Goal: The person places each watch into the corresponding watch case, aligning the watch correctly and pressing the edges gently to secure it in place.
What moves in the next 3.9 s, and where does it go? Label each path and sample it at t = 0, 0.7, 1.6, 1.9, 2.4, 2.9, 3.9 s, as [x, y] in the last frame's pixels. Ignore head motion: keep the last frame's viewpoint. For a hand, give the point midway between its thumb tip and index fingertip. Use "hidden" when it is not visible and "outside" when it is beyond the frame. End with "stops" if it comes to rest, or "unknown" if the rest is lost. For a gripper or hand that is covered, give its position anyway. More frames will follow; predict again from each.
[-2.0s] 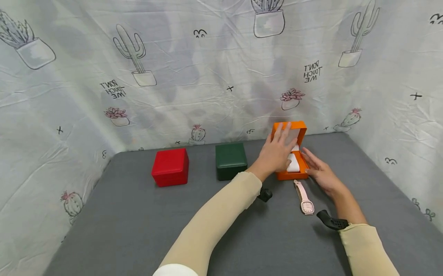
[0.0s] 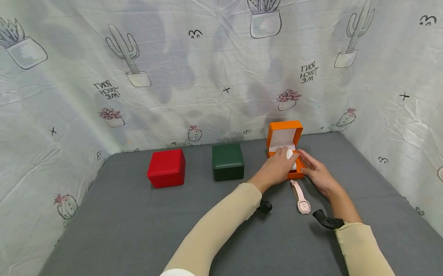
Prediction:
white watch cushion: [289, 159] [282, 160] [265, 177] [264, 179] [264, 181] [265, 182] [258, 171]
pink wristwatch: [301, 199] [301, 199] [301, 199] [301, 199] [301, 198] [304, 188] [276, 172]
left hand: [294, 163] [287, 164] [269, 183] [269, 185] [267, 187] [268, 189] [262, 178]
right hand: [299, 160] [297, 160] [299, 160] [303, 170] [300, 198] [302, 194] [271, 167]

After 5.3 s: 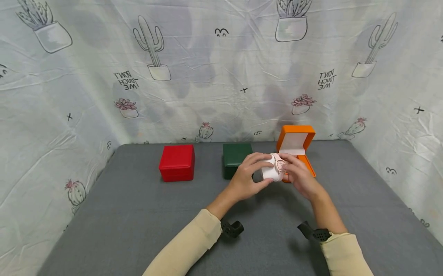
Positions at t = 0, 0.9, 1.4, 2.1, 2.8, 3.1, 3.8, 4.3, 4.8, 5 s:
white watch cushion: [271, 169] [269, 170] [273, 171] [276, 173] [292, 166] [300, 164] [301, 165] [304, 168] [304, 169] [302, 166]
pink wristwatch: [280, 166] [275, 167] [278, 168] [280, 170] [296, 164] [303, 161] [304, 163] [306, 167] [305, 169] [304, 166]
left hand: [273, 174] [271, 171] [270, 173] [276, 174] [293, 165] [300, 162] [303, 163] [306, 164] [304, 169] [306, 164]
right hand: [277, 161] [272, 164] [274, 165] [277, 169] [298, 160] [304, 160] [306, 161] [305, 163] [308, 166] [307, 167]

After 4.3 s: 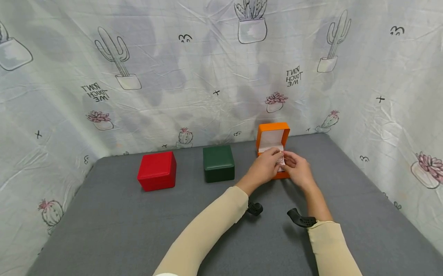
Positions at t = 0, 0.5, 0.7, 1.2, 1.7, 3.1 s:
orange watch box: [274, 152] [274, 152] [274, 152] [276, 152] [276, 153] [279, 160]
left hand: [282, 160] [281, 165] [281, 160] [275, 139] [276, 136] [283, 164]

